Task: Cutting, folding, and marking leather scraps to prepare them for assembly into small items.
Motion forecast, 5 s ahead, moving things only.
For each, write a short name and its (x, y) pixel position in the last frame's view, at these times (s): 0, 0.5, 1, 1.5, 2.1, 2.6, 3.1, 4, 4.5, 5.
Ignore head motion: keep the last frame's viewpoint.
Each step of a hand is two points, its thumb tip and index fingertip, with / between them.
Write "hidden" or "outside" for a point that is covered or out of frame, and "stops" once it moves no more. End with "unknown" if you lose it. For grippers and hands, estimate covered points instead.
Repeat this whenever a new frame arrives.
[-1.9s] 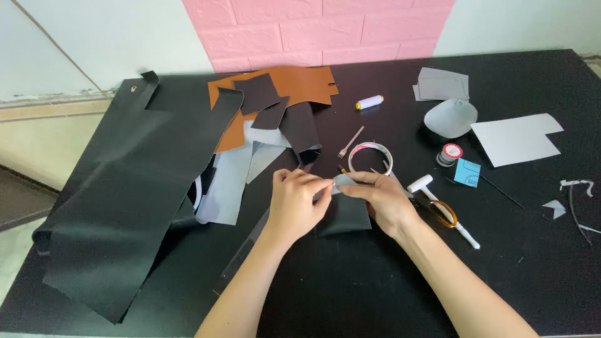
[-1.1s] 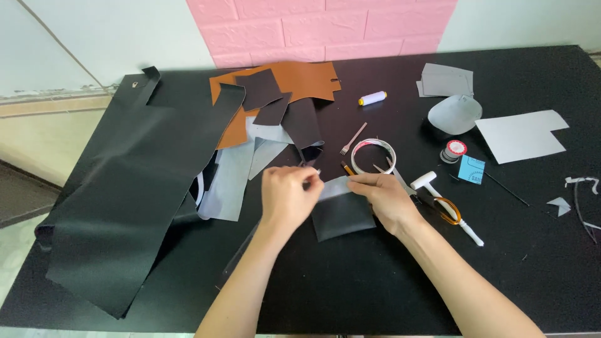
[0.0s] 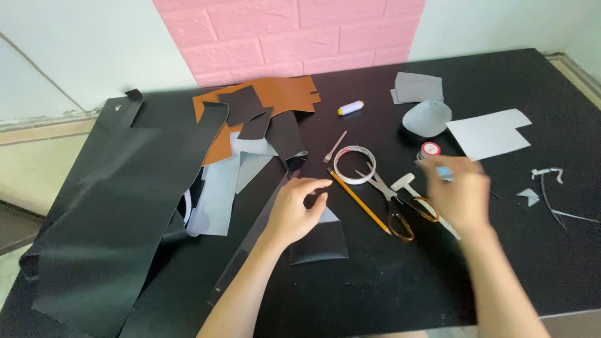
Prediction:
small black leather pouch with gray-lined flap: (318, 238) (318, 238) (318, 238) (318, 238) (315, 223) (324, 201) (333, 210) (338, 219) (337, 208) (335, 212)
small white tape backing strip: (420, 162) (541, 202) hidden hidden (573, 197) stops
left hand: (324, 195)/(333, 184) (323, 195)/(324, 169) (323, 196)/(328, 169) (320, 235)/(314, 192) (311, 213)/(315, 201) (325, 194)/(323, 181) (319, 197)/(331, 182) (322, 211)/(342, 201) (326, 188)/(332, 171) (339, 208)/(341, 183)
right hand: (429, 162)/(427, 159) (549, 185)/(555, 185) (502, 187)/(506, 183) (499, 179)/(502, 166) (320, 214)/(322, 173) (337, 198)/(326, 187) (345, 187)/(334, 187) (340, 184)/(331, 193) (344, 178)/(338, 180) (343, 181)/(335, 189)

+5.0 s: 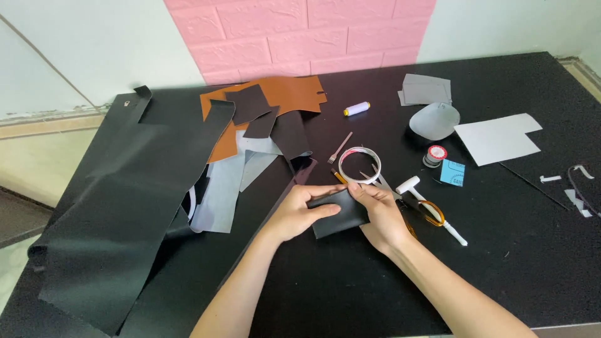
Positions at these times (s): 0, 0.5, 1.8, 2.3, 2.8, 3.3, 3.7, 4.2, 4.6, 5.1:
small black leather pouch with gray-lined flap: (338, 212) (338, 205) (341, 194) (336, 190) (339, 180) (339, 190) (340, 181) (338, 188) (344, 194) (326, 221)
left hand: (342, 209)/(345, 184) (344, 190)/(336, 181) (319, 176)/(330, 170) (319, 176)/(317, 167) (322, 180)/(321, 173) (330, 186)/(327, 188) (323, 190)/(339, 192) (330, 184)/(327, 172) (327, 204)/(333, 198) (297, 170)/(301, 161)
right hand: (347, 182)/(339, 190) (355, 178)/(344, 182) (359, 171)/(345, 170) (359, 174)/(351, 173) (358, 176)/(351, 172) (348, 183)/(343, 181) (361, 174)/(348, 163) (346, 189)/(341, 168) (372, 159)/(351, 160) (320, 211)/(311, 190)

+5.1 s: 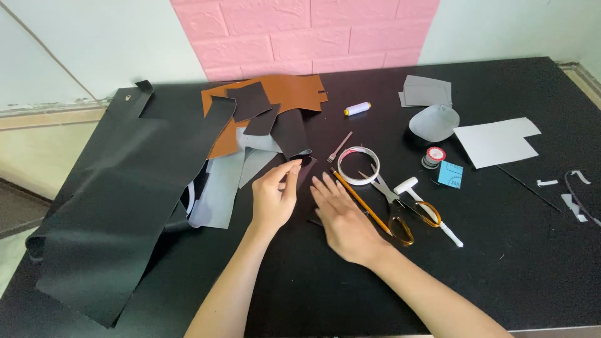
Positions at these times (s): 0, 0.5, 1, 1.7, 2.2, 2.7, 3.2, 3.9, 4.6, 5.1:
small black leather pouch with gray-lined flap: (324, 220) (332, 221) (341, 223) (329, 214) (319, 201) (318, 203) (317, 201) (306, 197) (299, 193) (296, 198)
orange-handled scissors: (393, 198) (393, 198) (393, 198) (393, 198) (395, 203) (397, 201) (424, 200) (337, 185) (359, 186) (364, 186)
left hand: (297, 169)/(301, 160) (298, 172)/(304, 161) (339, 214)/(339, 184) (334, 203)/(333, 197) (320, 184)/(319, 181) (319, 183)/(317, 177) (316, 183)/(315, 173) (319, 181)/(313, 168) (311, 177)/(310, 170) (308, 180)/(309, 172)
right hand: (319, 210)/(310, 189) (289, 257)/(295, 214) (406, 170)/(398, 159) (417, 213)/(414, 196) (410, 219)/(409, 199) (408, 222)/(410, 201) (440, 225)/(432, 197) (350, 211)/(341, 182) (379, 204)/(360, 179) (386, 202)/(366, 180)

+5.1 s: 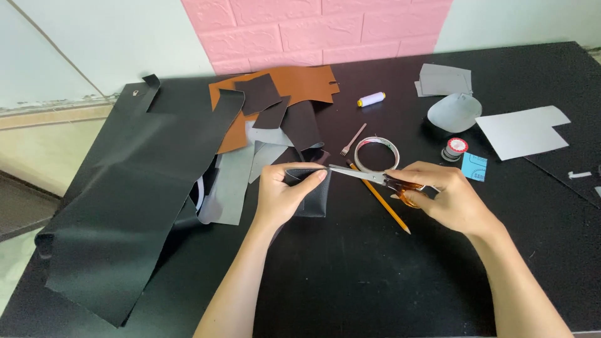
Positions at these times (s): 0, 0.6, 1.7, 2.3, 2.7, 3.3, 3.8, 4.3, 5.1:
small black leather pouch with gray-lined flap: (311, 192) (311, 194) (312, 195) (355, 207) (352, 202) (320, 183) (323, 183) (318, 188) (319, 190)
orange-handled scissors: (383, 179) (383, 178) (387, 176) (381, 170) (378, 172) (361, 185) (363, 185) (362, 196) (362, 198)
left hand: (323, 174)/(324, 165) (324, 175)/(324, 166) (324, 175)/(325, 167) (378, 220)/(377, 183) (365, 199)/(364, 181) (318, 163)/(316, 154) (320, 162)/(319, 152) (320, 163)/(319, 157) (320, 164)/(318, 159)
right hand: (407, 196)/(384, 173) (407, 194)/(387, 174) (406, 193)/(385, 173) (371, 192)/(367, 165) (369, 199)/(368, 168) (381, 207)/(364, 177) (372, 210)/(360, 181) (371, 220)/(356, 194) (370, 221)/(357, 194)

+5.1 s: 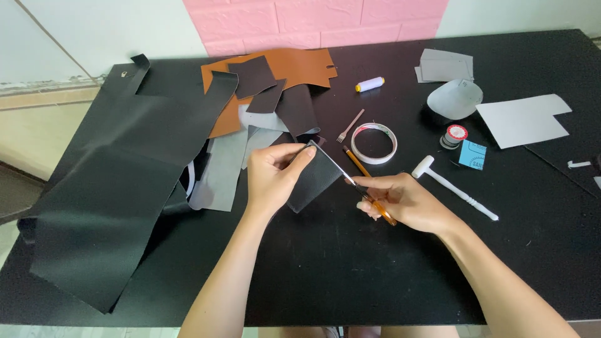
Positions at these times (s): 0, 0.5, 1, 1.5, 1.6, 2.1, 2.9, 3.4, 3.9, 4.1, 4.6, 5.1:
small black leather pouch with gray-lined flap: (313, 177) (312, 177) (314, 179) (312, 180) (312, 180) (313, 182) (311, 183) (310, 181) (312, 186) stops
orange-handled scissors: (357, 186) (354, 185) (354, 186) (352, 185) (352, 185) (351, 187) (349, 186) (359, 169) (348, 180) (350, 180) (359, 172) (350, 181)
right hand: (365, 209)/(352, 181) (358, 207)/(345, 181) (358, 209)/(346, 181) (359, 207)/(346, 181) (358, 207)/(346, 182) (357, 206)/(345, 180) (355, 208)/(344, 180) (361, 189)/(352, 163) (354, 204)/(342, 172) (357, 204)/(345, 174) (364, 197)/(352, 165) (360, 205)/(345, 176)

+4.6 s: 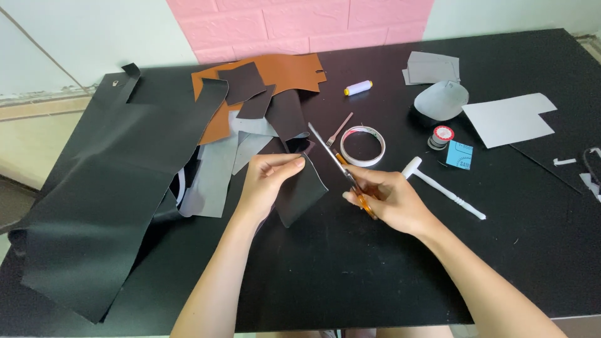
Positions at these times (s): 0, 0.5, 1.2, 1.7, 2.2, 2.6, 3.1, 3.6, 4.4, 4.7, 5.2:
small black leather pouch with gray-lined flap: (299, 192) (299, 193) (283, 159) (326, 176) (347, 192) (344, 199) (334, 200) (309, 182) (307, 181) (318, 177) (322, 179)
orange-handled scissors: (347, 175) (339, 184) (347, 175) (350, 163) (364, 160) (361, 165) (360, 163) (342, 181) (353, 172) (359, 159) (363, 155)
left hand: (303, 161)/(306, 154) (308, 163)/(309, 155) (271, 143)/(276, 139) (342, 178)/(344, 171) (343, 179)/(340, 157) (338, 189)/(339, 188) (326, 171)/(331, 182) (297, 152)/(305, 155) (302, 156)/(307, 156) (321, 173)/(329, 169) (339, 185)/(329, 140)
right hand: (353, 200)/(341, 168) (349, 207)/(334, 179) (351, 199)/(341, 168) (349, 184)/(337, 166) (348, 184)/(349, 148) (339, 194)/(342, 153) (349, 189)/(349, 154) (348, 209)/(338, 176) (359, 194)/(348, 165) (351, 181)/(348, 155) (362, 174)/(348, 154)

